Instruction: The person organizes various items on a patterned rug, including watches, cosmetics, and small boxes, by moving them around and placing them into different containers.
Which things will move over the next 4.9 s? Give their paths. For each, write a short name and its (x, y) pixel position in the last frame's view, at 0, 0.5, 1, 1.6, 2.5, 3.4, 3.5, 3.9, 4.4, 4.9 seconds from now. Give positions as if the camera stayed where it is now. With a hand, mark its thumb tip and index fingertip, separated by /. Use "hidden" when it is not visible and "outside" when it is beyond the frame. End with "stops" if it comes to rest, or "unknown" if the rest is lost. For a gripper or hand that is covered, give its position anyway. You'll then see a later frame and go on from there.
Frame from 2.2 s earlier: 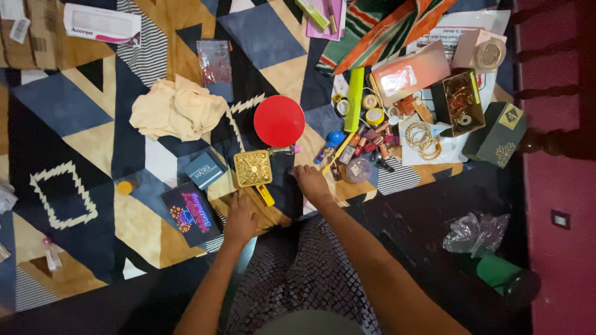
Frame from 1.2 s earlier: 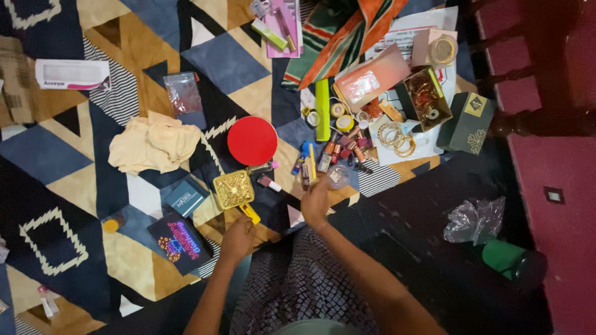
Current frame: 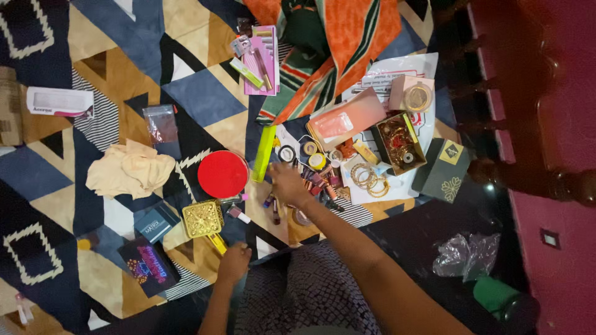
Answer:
long peach-pink box: (346, 119) (346, 119) (347, 122) (352, 131) (339, 126) (334, 122) stops
pink striped flat packets: (260, 61) (260, 61) (260, 61) (260, 61) (260, 61) (253, 60) (254, 60) (235, 98) (243, 107) (238, 199)
red flat packet: hidden hidden hidden hidden hidden hidden hidden (203, 87) (212, 93) (178, 159)
slim green and white carton: (247, 73) (247, 73) (247, 73) (247, 73) (247, 73) (247, 73) (240, 70) (230, 102) (215, 141) (215, 141)
small printed blister card: (240, 46) (240, 46) (240, 46) (240, 46) (240, 46) (240, 46) (237, 46) (220, 68) (197, 108) (197, 108)
left hand: (249, 249)/(246, 249) (259, 250)/(255, 247) (265, 250)/(260, 245) (263, 250)/(258, 246) (265, 248)/(260, 242) (269, 243)/(264, 239) (268, 240)/(263, 235) (267, 239)/(263, 238) (261, 233)/(261, 232) (226, 198)/(236, 194)
right hand: (271, 189)/(267, 175) (287, 186)/(282, 183) (342, 125)/(336, 114) (350, 130)/(345, 126) (341, 120)/(339, 119) (252, 78)/(259, 44) (249, 66)/(271, 41) (235, 93)/(241, 80) (249, 97)/(249, 88) (247, 182)/(251, 186)

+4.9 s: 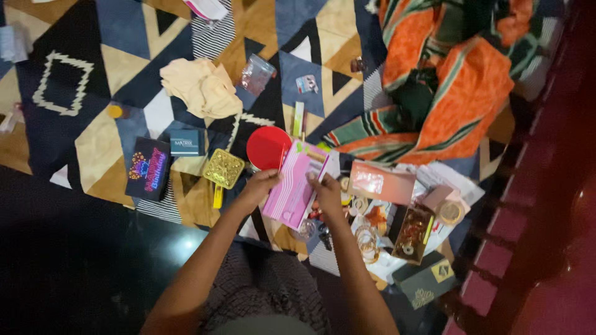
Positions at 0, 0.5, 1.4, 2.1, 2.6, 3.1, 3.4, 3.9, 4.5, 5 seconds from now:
pink striped flat packets: (296, 184) (244, 172) (172, 161) (134, 139) (142, 120) (92, 57) (62, 18) stops
red flat packet: (286, 121) (223, 148) hidden (125, 110) (107, 109) (70, 49) (38, 6) (38, 6) (38, 6) hidden
left hand: (283, 176)/(288, 179) (227, 172)/(227, 172) (150, 150)/(162, 148) (106, 129)/(116, 122) (126, 117)/(121, 107) (70, 51)/(69, 45) (66, 43)/(46, 49) (143, 146)/(116, 116) (180, 186)/(159, 158) (209, 222)/(197, 202)
right hand: (310, 177)/(308, 182) (262, 162)/(256, 163) (166, 146)/(166, 143) (141, 112)/(147, 115) (114, 118)/(123, 106) (174, 142)/(176, 130) (171, 136)/(175, 125) (209, 162)/(208, 143) (280, 173)/(305, 163) (291, 181)/(302, 173)

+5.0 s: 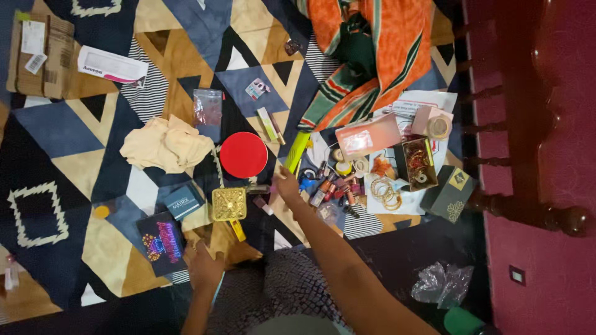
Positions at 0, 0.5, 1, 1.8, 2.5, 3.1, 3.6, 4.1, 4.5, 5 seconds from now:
lime green comb: (296, 153) (296, 149) (285, 149) stops
long peach-pink box: (368, 136) (368, 136) (368, 136) (368, 136) (368, 136) (369, 126) (375, 120) stops
orange and green striped cloth: (372, 48) (372, 48) (372, 48) (381, 44) (400, 61) stops
small yellow-lidded jar: (344, 168) (344, 168) (344, 168) (344, 168) (344, 168) (344, 168) (344, 168) (350, 170) (351, 153) (347, 151)
left hand: (220, 252)/(201, 240) (235, 278)/(221, 262) (232, 272)/(224, 262) (232, 277)/(224, 267) (239, 268)/(232, 263) (246, 266)/(242, 259) (309, 255)/(307, 243) (331, 246)/(329, 231) (339, 244)/(339, 225) (310, 222)/(309, 203)
right hand: (274, 175)/(280, 163) (287, 159)/(301, 157) (302, 158)/(301, 142) (343, 93)/(342, 90) (366, 89)/(376, 66) (374, 129)/(370, 132) (362, 151)/(369, 143) (343, 182)/(352, 164) (349, 158)/(353, 158) (326, 186)/(331, 170)

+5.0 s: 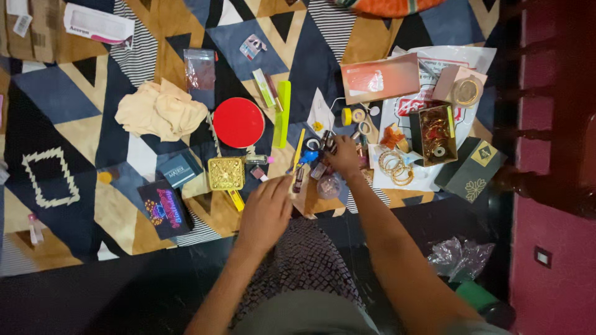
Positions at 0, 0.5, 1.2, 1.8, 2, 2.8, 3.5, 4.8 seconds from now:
small dark cosmetic bottle: hidden hidden hidden (288, 192) (265, 184) (259, 185) (249, 188) (247, 207)
orange and black cosmetic tube: hidden hidden hidden hidden hidden (345, 165) (258, 191) (246, 212)
left hand: (290, 196)/(289, 175) (260, 219)/(258, 208) (276, 207)/(269, 201) (285, 200)/(277, 198) (270, 191)/(261, 190) (269, 192)/(261, 194) (262, 188)/(266, 189) (254, 215)/(250, 211)
right hand: (326, 154)/(333, 137) (331, 147)/(335, 140) (268, 195)/(274, 194) (294, 185)/(295, 186) (332, 170)/(334, 165) (341, 166)/(346, 169) (266, 187)/(273, 186) (313, 188)/(335, 170)

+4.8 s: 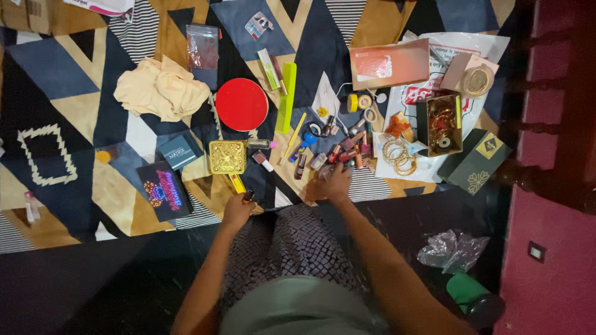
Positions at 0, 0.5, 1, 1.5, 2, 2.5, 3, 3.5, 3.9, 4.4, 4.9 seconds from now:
clear round plastic container: (326, 176) (325, 174) (300, 166) (231, 157) (206, 163) (194, 173) (198, 176) (258, 119) (247, 116) stops
orange and black cosmetic tube: (246, 200) (249, 190) (251, 180) hidden hidden hidden hidden (233, 183) stops
left hand: (254, 204)/(250, 200) (251, 204)/(247, 198) (250, 189)/(247, 185) (228, 152)/(241, 151) (209, 154)/(216, 149) (200, 159)/(206, 156) (202, 165)/(211, 165) (185, 181)/(189, 180) (176, 198)/(163, 182) (173, 168)/(164, 151) (195, 126)/(199, 118)
right hand: (315, 179)/(338, 161) (318, 184)/(338, 159) (300, 177)/(314, 155) (222, 173)/(242, 137) (201, 177)/(216, 141) (182, 186)/(204, 151) (201, 181)/(222, 153) (259, 131)/(266, 102) (251, 149)/(252, 116) (233, 162)/(221, 139) (239, 174)/(233, 149)

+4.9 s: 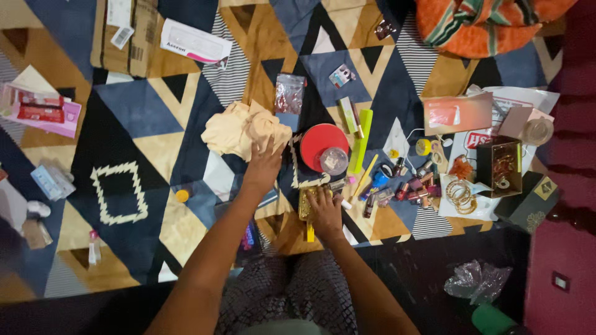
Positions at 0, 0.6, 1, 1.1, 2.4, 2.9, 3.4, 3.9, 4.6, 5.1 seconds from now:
ornate gold square box: (313, 203) (313, 203) (313, 203) (313, 203) (335, 211) (338, 208) (333, 202) (335, 203) (294, 198) (298, 198)
teal Matrix box: (267, 195) (267, 195) (267, 195) (267, 195) (267, 195) (266, 199) (274, 202) (277, 203) (277, 208) (279, 210)
left hand: (274, 167)/(277, 159) (221, 159)/(198, 142) (273, 206)/(256, 176) (274, 212)/(258, 180) (263, 214)/(261, 185) (275, 211)/(256, 183) (279, 204)/(253, 192) (261, 226)/(221, 213) (282, 223)/(274, 188) (271, 223)/(276, 195)
right hand: (314, 215)/(310, 191) (310, 224)/(312, 195) (311, 225)/(312, 195) (311, 225)/(312, 195) (334, 219)/(336, 190) (340, 214)/(339, 188) (335, 212)/(335, 184) (335, 216)/(337, 185) (297, 204)/(311, 180) (325, 241)/(325, 219)

